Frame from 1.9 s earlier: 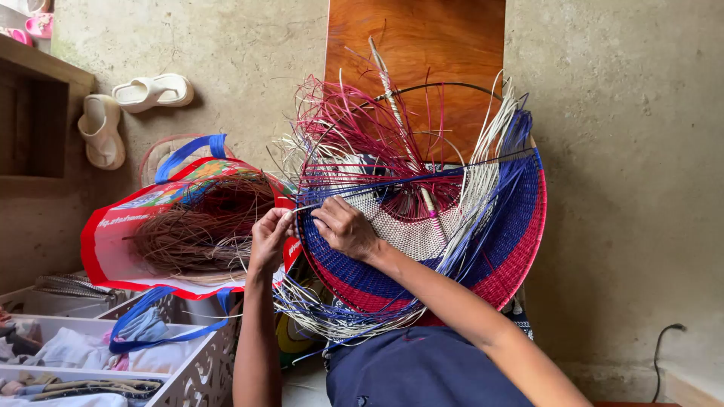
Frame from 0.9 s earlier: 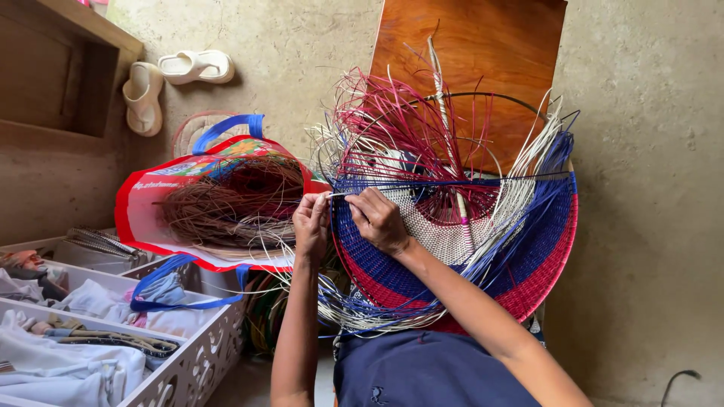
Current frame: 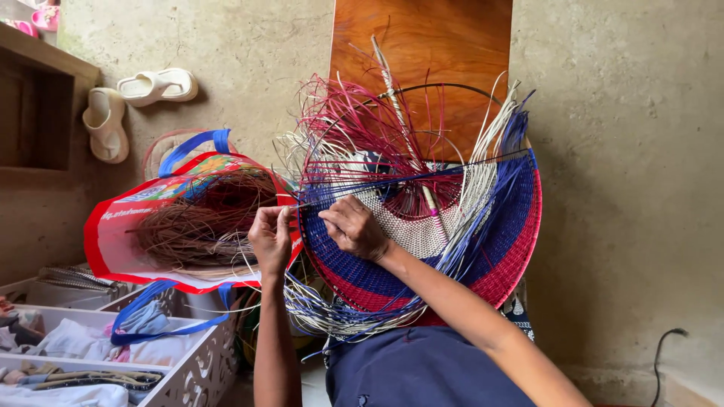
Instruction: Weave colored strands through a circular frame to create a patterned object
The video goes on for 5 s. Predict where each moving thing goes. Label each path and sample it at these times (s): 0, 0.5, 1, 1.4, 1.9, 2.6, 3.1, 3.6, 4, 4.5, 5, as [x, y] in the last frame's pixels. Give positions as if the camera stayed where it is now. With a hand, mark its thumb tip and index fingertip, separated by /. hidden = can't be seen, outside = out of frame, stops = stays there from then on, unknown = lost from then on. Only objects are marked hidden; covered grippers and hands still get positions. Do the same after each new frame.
left hand: [286, 209]/[286, 212] [280, 203]/[281, 207] [283, 214]/[281, 218] [285, 219]/[286, 223] [287, 222]/[288, 224] [287, 218]/[286, 221] [302, 216]/[290, 204] [306, 214]/[300, 217] [305, 217]/[301, 218] [305, 236]/[305, 232] [307, 236]/[303, 232]
right hand: [324, 217]/[321, 216] [322, 218]/[318, 215] [325, 216]/[322, 214] [322, 219]/[320, 216] [321, 220]/[317, 218] [306, 213]/[307, 208] [307, 209]/[313, 211] [310, 222]/[315, 223] [312, 225]/[317, 226] [310, 224]/[315, 228] [311, 231]/[317, 234]

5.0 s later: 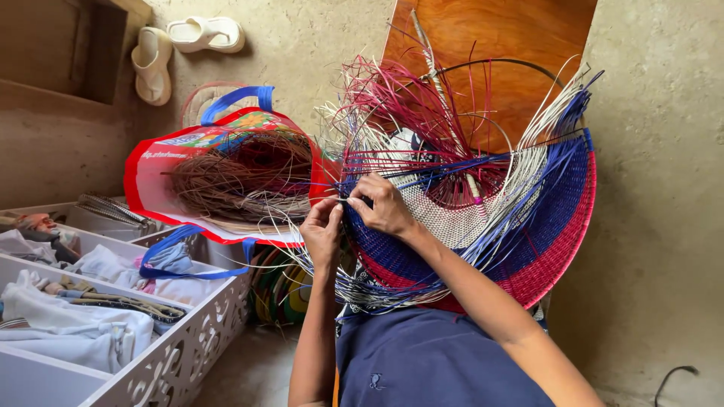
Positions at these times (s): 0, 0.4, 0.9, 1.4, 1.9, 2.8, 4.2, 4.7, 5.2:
left hand: [341, 204]/[337, 199] [337, 197]/[340, 197] [337, 195]/[336, 203] [335, 194]/[339, 197] [343, 192]/[350, 195] [355, 195]/[350, 184] [357, 202]/[350, 184] [357, 202]/[344, 181] [361, 204]/[336, 179]
right hand: [347, 198]/[353, 202] [347, 197]/[349, 199] [354, 192]/[356, 193] [350, 197]/[350, 197] [351, 199]/[347, 200] [521, 254]/[517, 251] [362, 205]/[366, 201] [360, 201]/[369, 201] [363, 197]/[365, 197]

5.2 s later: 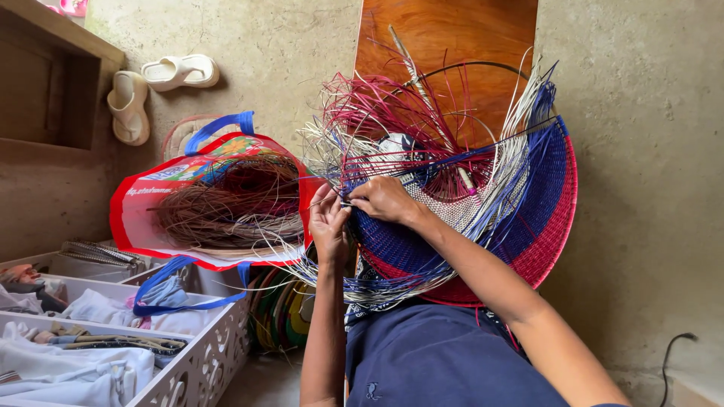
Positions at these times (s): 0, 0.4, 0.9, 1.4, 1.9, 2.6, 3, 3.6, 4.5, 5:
left hand: [352, 208]/[324, 187] [349, 205]/[330, 191] [351, 207]/[341, 196] [353, 208]/[342, 195] [352, 207]/[342, 194] [352, 212]/[342, 200] [353, 209]/[345, 198] [345, 206]/[349, 203] stops
right hand: [353, 200]/[355, 201] [347, 198]/[358, 196] [354, 195]/[359, 191] [362, 197]/[362, 192] [353, 185]/[360, 184] [363, 198]/[363, 196] [341, 197]/[355, 196] [327, 211]/[344, 205] [360, 206]/[360, 203] [358, 207]/[359, 204]

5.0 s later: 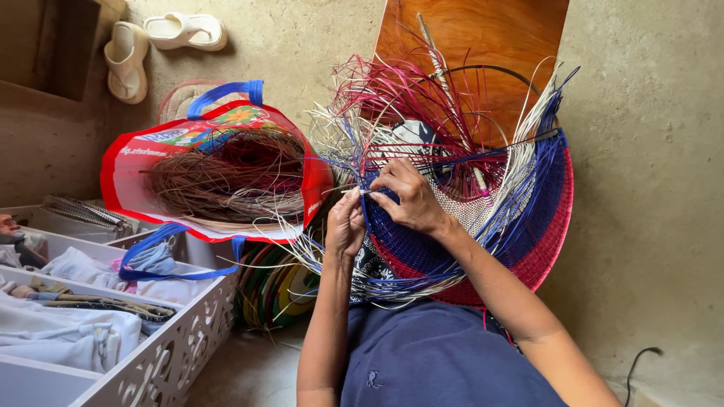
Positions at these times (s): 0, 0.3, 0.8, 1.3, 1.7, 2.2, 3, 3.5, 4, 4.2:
right hand: [371, 192]/[373, 189] [366, 183]/[367, 182] [359, 189]/[353, 188] [354, 188]/[350, 188] [357, 183]/[354, 184] [364, 191]/[368, 190] [359, 187]/[365, 188] [368, 172]/[370, 174] [372, 206]/[363, 196] [369, 206]/[362, 196]

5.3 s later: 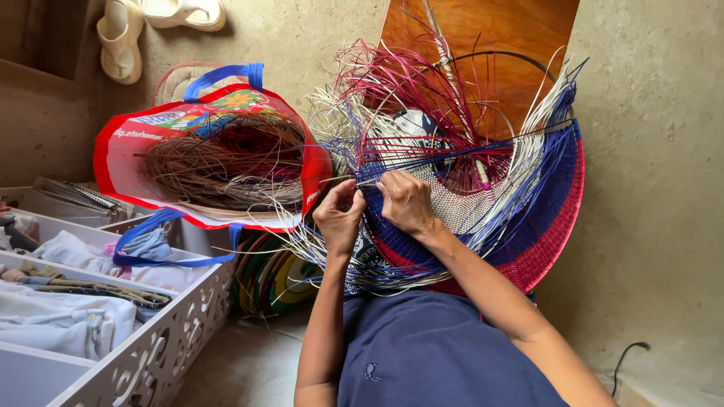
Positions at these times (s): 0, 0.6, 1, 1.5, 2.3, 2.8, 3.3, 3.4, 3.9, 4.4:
left hand: [360, 192]/[353, 180] [357, 182]/[362, 182] [359, 182]/[362, 183] [364, 182]/[364, 180] [371, 182]/[373, 181] [367, 184]/[370, 180] [371, 190]/[368, 179] [373, 191]/[370, 178] [374, 194]/[370, 180] [379, 197]/[374, 183]
right hand: [377, 183]/[386, 191] [350, 179]/[354, 185] [370, 181]/[363, 185] [371, 185]/[368, 180] [369, 182]/[368, 180] [370, 184]/[368, 182] [379, 183]/[380, 190] [380, 176]/[380, 184] [380, 186]/[372, 179] [378, 189]/[376, 185]

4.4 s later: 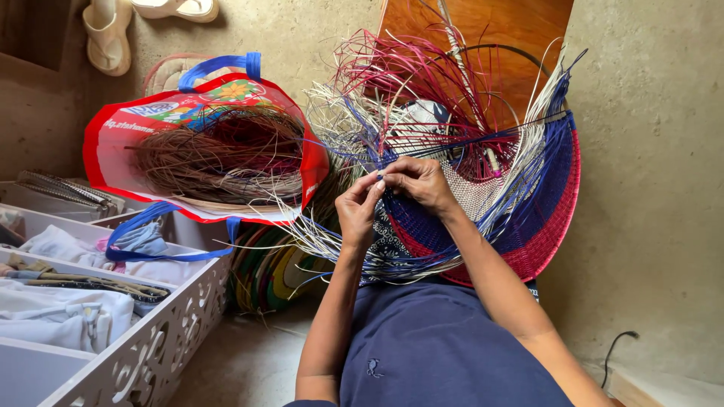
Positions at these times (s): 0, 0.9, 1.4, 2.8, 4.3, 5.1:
left hand: [385, 185]/[380, 170] [389, 193]/[384, 179] [389, 198]/[384, 182] [389, 198]/[381, 183] stops
right hand: [384, 177]/[382, 172] [387, 183]/[389, 180] [382, 191]/[387, 188] [386, 191]/[390, 186] stops

